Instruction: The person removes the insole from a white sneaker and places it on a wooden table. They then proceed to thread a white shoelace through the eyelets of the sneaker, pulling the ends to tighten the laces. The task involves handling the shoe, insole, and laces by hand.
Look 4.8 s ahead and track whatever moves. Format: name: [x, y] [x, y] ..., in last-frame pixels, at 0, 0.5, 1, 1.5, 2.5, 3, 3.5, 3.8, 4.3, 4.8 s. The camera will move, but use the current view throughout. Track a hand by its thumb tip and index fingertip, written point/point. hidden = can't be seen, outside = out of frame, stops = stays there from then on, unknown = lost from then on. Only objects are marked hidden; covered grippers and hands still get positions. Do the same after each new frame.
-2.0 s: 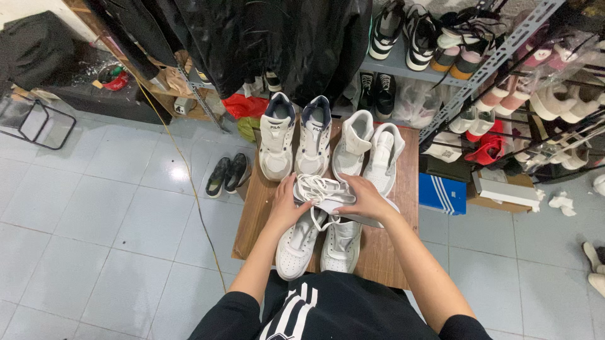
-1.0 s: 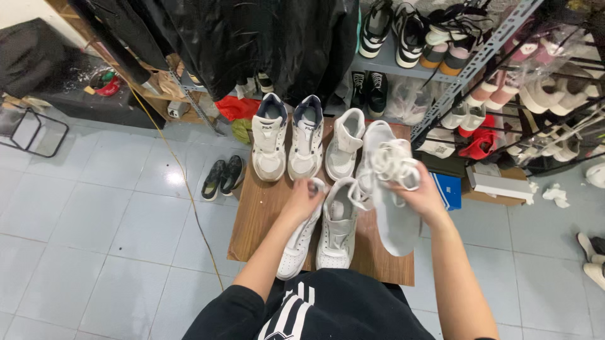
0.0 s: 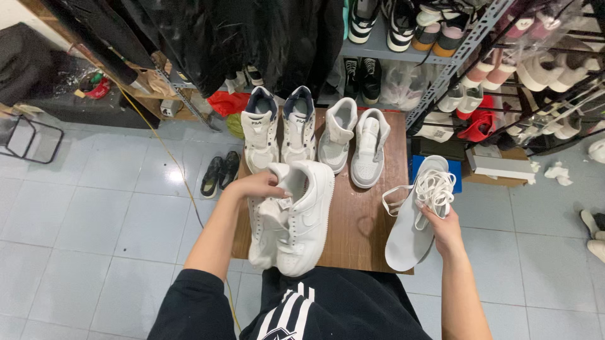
white low-top sneaker: [268, 222] [289, 200] [296, 208] [300, 207] [319, 208] stops
white low-top sneaker: [306, 217] [310, 236] [318, 243] stops
gray insole: [415, 217] [412, 215] [397, 218] [390, 213] [373, 183] [342, 176] [335, 171] [334, 184] [313, 196] [266, 195]
gray insole: [423, 242] hidden hidden hidden hidden [350, 167] [324, 142] [339, 197] [321, 203] [273, 200]
bundle of white shoelaces: [434, 189] [430, 186] [406, 188] [405, 187] [469, 192] [446, 189] [371, 191] [405, 178] [524, 158] outside
left hand: [285, 197]/[273, 197] [319, 221]/[321, 209] [342, 231]/[339, 208] [352, 225]/[339, 208] [361, 178]/[352, 163] [331, 163]/[330, 157] [343, 166]/[319, 145] [336, 181]/[318, 160] [313, 187]/[313, 174] [262, 184]/[259, 176]
right hand: [421, 207]/[426, 198] [418, 203]/[422, 193] [403, 209]/[406, 199] [404, 203]/[405, 196] [472, 185]/[473, 182] [432, 184]/[424, 173] [362, 194]/[358, 182] [402, 160]/[396, 168] [538, 136]/[505, 162] outside

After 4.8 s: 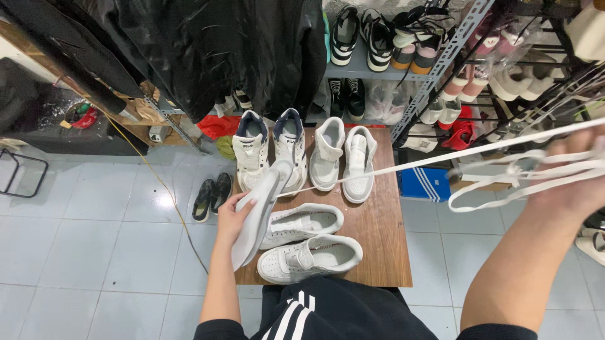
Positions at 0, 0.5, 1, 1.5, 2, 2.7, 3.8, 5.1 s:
gray insole: [258, 213] [282, 204] [266, 215] [272, 214] [273, 217] [314, 214] [330, 159] [331, 212]
gray insole: [265, 217] [288, 208] [285, 211] [281, 214] [282, 219] hidden [362, 216] [335, 179]
bundle of white shoelaces: [558, 170] [384, 201] [462, 190] [394, 193] [434, 175] [327, 221] stops
left hand: [253, 203]/[250, 195] [275, 194]/[271, 185] [261, 199]/[259, 196] [264, 199]/[263, 193] [266, 202]/[264, 196] [304, 202]/[305, 197] [324, 144]/[325, 138] [290, 206]/[289, 199]
right hand: outside/[573, 156] [370, 198]/[364, 157] [450, 164]/[445, 176] [390, 186]/[387, 179] [429, 166]/[430, 166] [377, 204]/[370, 187] [405, 211]/[390, 208] [357, 225]/[389, 191]

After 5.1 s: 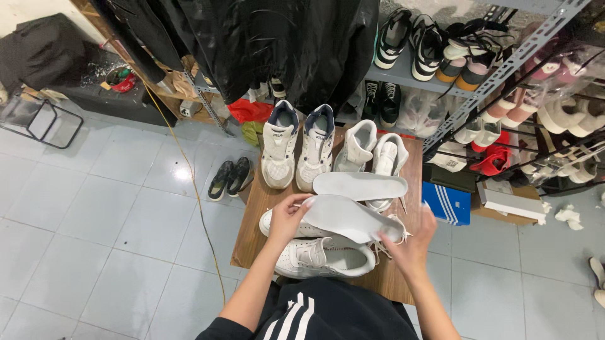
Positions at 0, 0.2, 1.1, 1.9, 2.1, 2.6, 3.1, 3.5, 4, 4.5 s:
white low-top sneaker: [301, 225] [301, 225] [294, 220] [310, 218] stops
gray insole: [352, 219] [343, 224] [346, 219] [349, 211] [357, 214] [358, 218] [339, 219] [332, 220] [322, 221] [336, 221]
left hand: [311, 205]/[311, 198] [314, 203]/[315, 195] [342, 230]/[350, 216] [290, 213]/[290, 209] [309, 223]/[304, 215] [311, 233]/[303, 210] [311, 231]/[305, 210] [312, 231]/[306, 210] [312, 232]/[308, 213] [313, 221]/[317, 208]
right hand: [376, 237]/[416, 208] [360, 249]/[380, 203] [355, 242]/[354, 213] [354, 230]/[352, 207] [369, 241]/[367, 201] [369, 229]/[358, 205] [345, 235]/[336, 201] [354, 234]/[343, 209] [322, 231]/[318, 206] [355, 221]/[354, 217]

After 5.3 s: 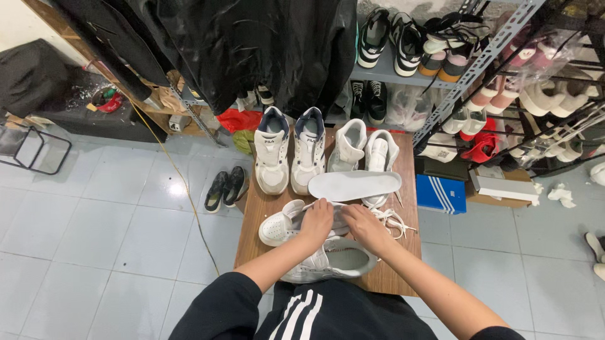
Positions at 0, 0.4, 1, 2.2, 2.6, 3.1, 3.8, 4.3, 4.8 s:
gray insole: [337, 219] [337, 220] [333, 221] [333, 219] [335, 219] [337, 217] [320, 222] stops
gray insole: [354, 185] [354, 185] [354, 185] [354, 185] [354, 185] [354, 185] [351, 186] [365, 187] [387, 241]
left hand: [324, 218]/[325, 206] [326, 230]/[320, 208] [322, 225]/[320, 218] [326, 230]/[319, 218] [329, 227]/[323, 223] [324, 228]/[329, 229] [339, 237]/[344, 231] [319, 258]/[314, 257] [303, 261]/[301, 256]
right hand: [351, 226]/[342, 214] [351, 233]/[348, 217] [345, 227]/[347, 223] [344, 211]/[349, 196] [347, 221]/[345, 203] [347, 216]/[346, 202] [361, 201]/[366, 176] [378, 208]/[387, 174] [402, 260]/[388, 226]

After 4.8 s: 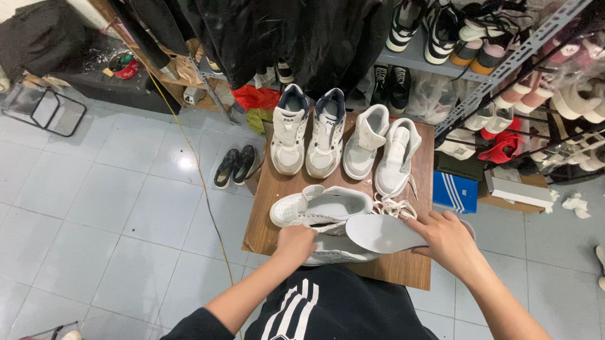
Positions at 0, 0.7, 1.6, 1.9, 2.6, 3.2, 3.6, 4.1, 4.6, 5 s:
gray insole: [405, 233] [395, 242] [336, 247] [333, 247] [357, 254] [356, 255] [341, 247] hidden hidden hidden
left hand: [312, 246]/[310, 240] [331, 256]/[323, 235] [318, 230]/[327, 222] [323, 228]/[329, 220] [341, 248]/[342, 249] [351, 251]/[352, 251] [310, 205]/[304, 188] [317, 214]/[318, 197] [315, 208]/[314, 201] [322, 252]/[321, 233]
right hand: [417, 254]/[405, 218] [400, 260]/[394, 230] [350, 259]/[339, 233] [339, 257]/[331, 236] [371, 250]/[377, 236] [371, 246]/[371, 237] [366, 243]/[369, 226] [344, 238]/[347, 215] [341, 235]/[338, 216] [338, 232]/[339, 215]

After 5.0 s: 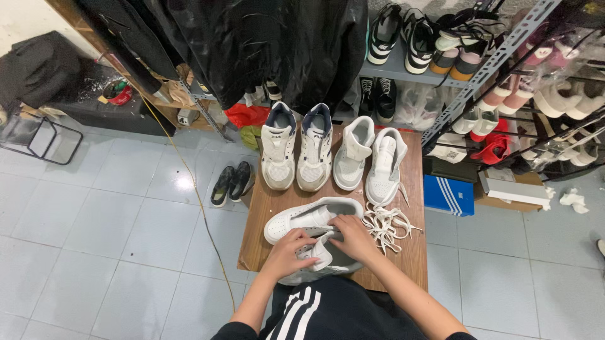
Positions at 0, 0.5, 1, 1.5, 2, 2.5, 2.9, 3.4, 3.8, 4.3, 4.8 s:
white low-top sneaker: [312, 218] [312, 218] [312, 218] [310, 223] [290, 222] [214, 209] [165, 212] [119, 199] [189, 191] [309, 157] [360, 191]
white low-top sneaker: [314, 260] [315, 255] [319, 257] [318, 261] [312, 262] [259, 237] [219, 234] [189, 214] [240, 220] [357, 190] [396, 199]
bundle of white shoelaces: [387, 226] [387, 226] [387, 226] [387, 226] [387, 226] [387, 226] [387, 226] [387, 226] [387, 226] [387, 238] outside
white and gray high-top sneaker: [353, 153] [353, 153] [353, 153] [351, 157] [351, 159] [397, 107] [385, 109] [276, 257] [290, 253] stops
white and gray high-top sneaker: [385, 166] [385, 166] [385, 166] [384, 163] [383, 164] [408, 136] [412, 149] [280, 218] [301, 216] stops
left hand: [315, 262]/[314, 242] [326, 244]/[320, 236] [323, 244]/[316, 231] [327, 245]/[318, 234] [307, 241]/[294, 233] [231, 233]/[218, 236] [185, 233]/[168, 244] [151, 217]/[130, 238] [209, 209]/[193, 221] [325, 168]/[315, 168] [383, 180]/[371, 180]
right hand: [331, 241]/[330, 223] [333, 241]/[327, 222] [372, 191]/[377, 174] [356, 167]/[373, 166] [362, 163]/[370, 164] [406, 134]/[405, 138] [402, 153]/[398, 154] [296, 235]/[290, 234] [333, 220]/[332, 203] [386, 234]/[388, 228] outside

